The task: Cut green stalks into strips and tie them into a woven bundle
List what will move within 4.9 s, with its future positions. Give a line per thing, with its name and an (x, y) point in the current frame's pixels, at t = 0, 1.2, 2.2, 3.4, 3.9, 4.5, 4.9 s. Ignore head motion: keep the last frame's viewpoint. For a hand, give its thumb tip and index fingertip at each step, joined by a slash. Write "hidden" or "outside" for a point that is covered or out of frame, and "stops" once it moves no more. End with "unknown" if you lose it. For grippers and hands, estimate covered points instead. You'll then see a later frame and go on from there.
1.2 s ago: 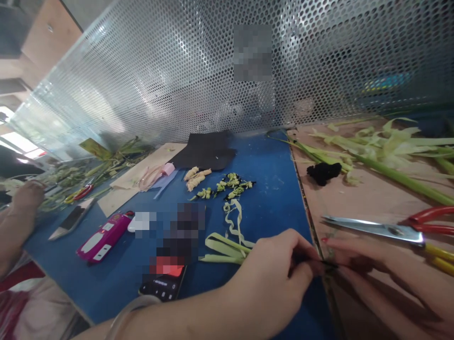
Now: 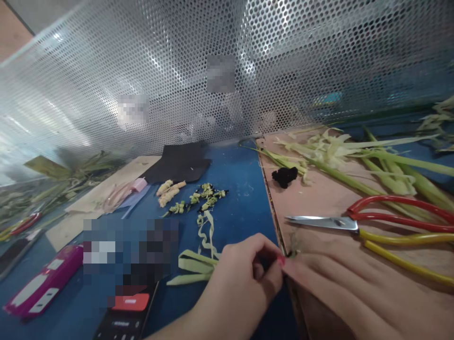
green strip bundle with black tie: (288, 259) (292, 261) (288, 261) (289, 269) (289, 269) (287, 263) (289, 261)
right hand: (325, 304)/(276, 271) (316, 266)/(311, 271) (303, 261)/(301, 276) unknown

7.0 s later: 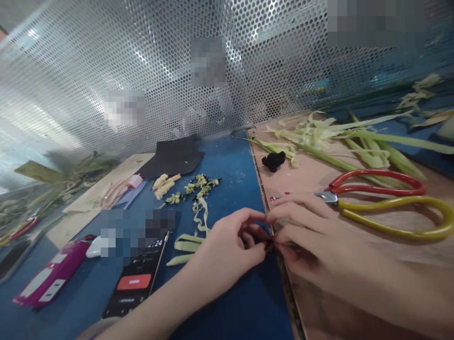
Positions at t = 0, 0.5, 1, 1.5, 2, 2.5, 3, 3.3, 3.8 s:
left hand: (265, 250)/(272, 227) (264, 247)/(275, 226) (264, 247)/(274, 226) (264, 244)/(270, 219) (266, 243)/(270, 223) (273, 248)/(269, 223) (269, 239)/(269, 237) stops
right hand: (283, 234)/(282, 249) (282, 235)/(280, 247) (280, 235)/(281, 247) (278, 233)/(266, 236) (282, 234)/(283, 247) (286, 235)/(279, 242) (289, 237)/(286, 246) (292, 242)/(291, 246) unknown

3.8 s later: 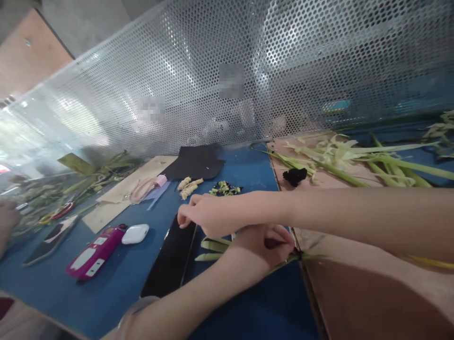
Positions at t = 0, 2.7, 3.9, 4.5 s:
left hand: (291, 249)/(293, 247) (291, 250)/(296, 245) (293, 247)/(294, 245) (284, 239)/(289, 237)

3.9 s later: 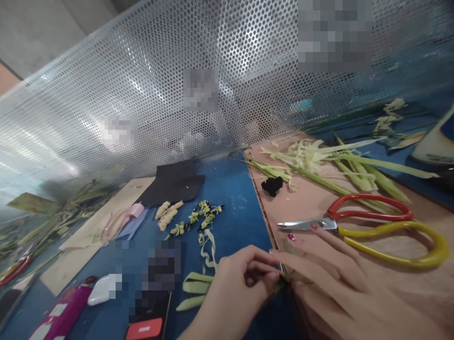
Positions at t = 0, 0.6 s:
left hand: (278, 276)/(280, 270) (268, 267)/(273, 261)
right hand: (314, 287)/(286, 282) (306, 305)/(294, 303)

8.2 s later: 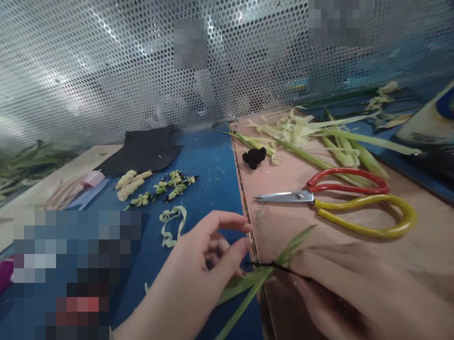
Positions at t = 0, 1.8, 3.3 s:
left hand: (246, 239)/(244, 232) (272, 279)/(262, 272) (274, 269)/(265, 275)
right hand: (313, 280)/(289, 268) (297, 281)/(292, 305) (285, 278)/(284, 294)

